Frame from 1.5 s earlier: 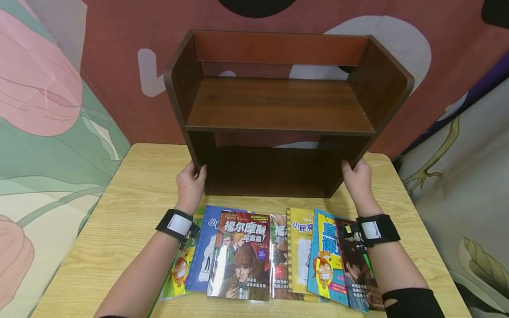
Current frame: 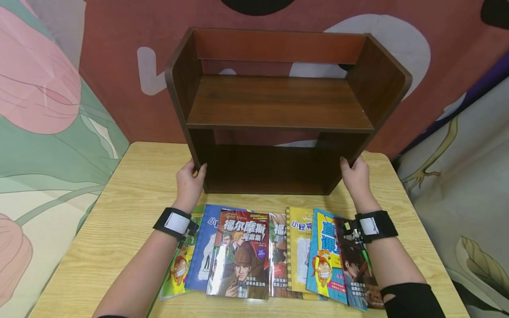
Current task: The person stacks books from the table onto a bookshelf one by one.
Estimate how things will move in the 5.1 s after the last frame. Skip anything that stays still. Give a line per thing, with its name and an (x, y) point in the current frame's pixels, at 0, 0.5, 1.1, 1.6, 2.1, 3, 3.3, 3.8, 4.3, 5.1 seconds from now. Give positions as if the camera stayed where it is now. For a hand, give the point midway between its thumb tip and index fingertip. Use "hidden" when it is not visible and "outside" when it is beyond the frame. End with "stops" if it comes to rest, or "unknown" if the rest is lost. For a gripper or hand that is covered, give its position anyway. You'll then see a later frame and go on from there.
red Sherlock Holmes book with purple badge: (240, 252) (240, 252) (240, 252) (240, 252) (240, 252) (240, 252) (240, 252) (245, 256) (248, 262) (257, 245)
left hand: (207, 161) (206, 166) (208, 179) (231, 227) (234, 243) (226, 242) (223, 244) (226, 238) (228, 242) (231, 238)
right hand: (346, 157) (346, 155) (347, 163) (324, 185) (267, 230) (237, 278) (238, 279) (251, 277) (261, 282) (281, 255)

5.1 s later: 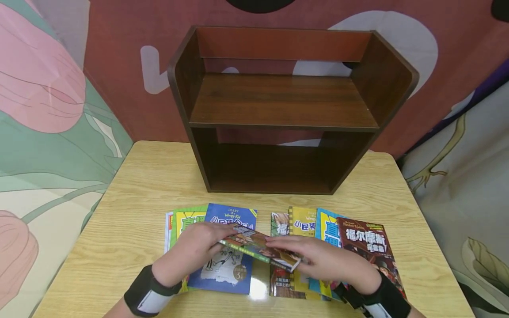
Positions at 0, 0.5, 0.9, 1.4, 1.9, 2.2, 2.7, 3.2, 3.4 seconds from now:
red Sherlock Holmes book with purple badge: (259, 245) (264, 238) (262, 235) (266, 230) (271, 203) (276, 183) (286, 128) (287, 124) (287, 122)
left hand: (234, 237) (235, 236) (236, 230) (235, 234) (254, 211) (261, 195) (272, 142) (273, 131) (273, 131)
right hand: (284, 255) (282, 248) (279, 248) (289, 230) (300, 202) (308, 183) (318, 135) (315, 128) (312, 131)

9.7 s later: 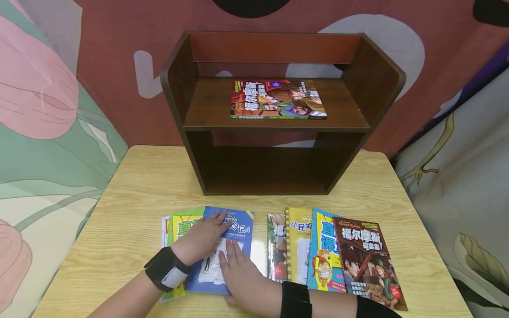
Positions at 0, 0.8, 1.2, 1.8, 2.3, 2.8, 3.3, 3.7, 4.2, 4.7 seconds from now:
dark blue Wimpy Kid book: (221, 250) (226, 248) (233, 247) (240, 241) (241, 240) (245, 235) (249, 228) (252, 222) stops
left hand: (227, 232) (224, 229) (225, 233) (229, 230) (233, 230) (226, 226) (230, 223) (228, 221) (232, 223) (235, 224)
right hand: (223, 278) (228, 274) (236, 268) (250, 250) (254, 248) (258, 242) (261, 235) (267, 233) (267, 229) (271, 225)

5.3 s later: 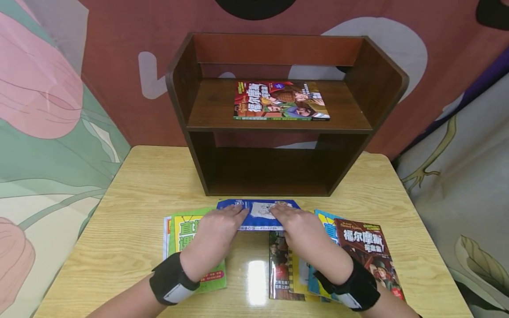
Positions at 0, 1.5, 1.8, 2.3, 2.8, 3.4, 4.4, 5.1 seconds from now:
dark blue Wimpy Kid book: (259, 213) (267, 180) (267, 178) (267, 177) (267, 174) (267, 171) (269, 168) (269, 167)
left hand: (247, 217) (256, 186) (254, 186) (258, 190) (259, 187) (261, 182) (263, 177) (263, 178)
right hand: (279, 216) (283, 187) (280, 189) (279, 191) (278, 188) (277, 184) unknown

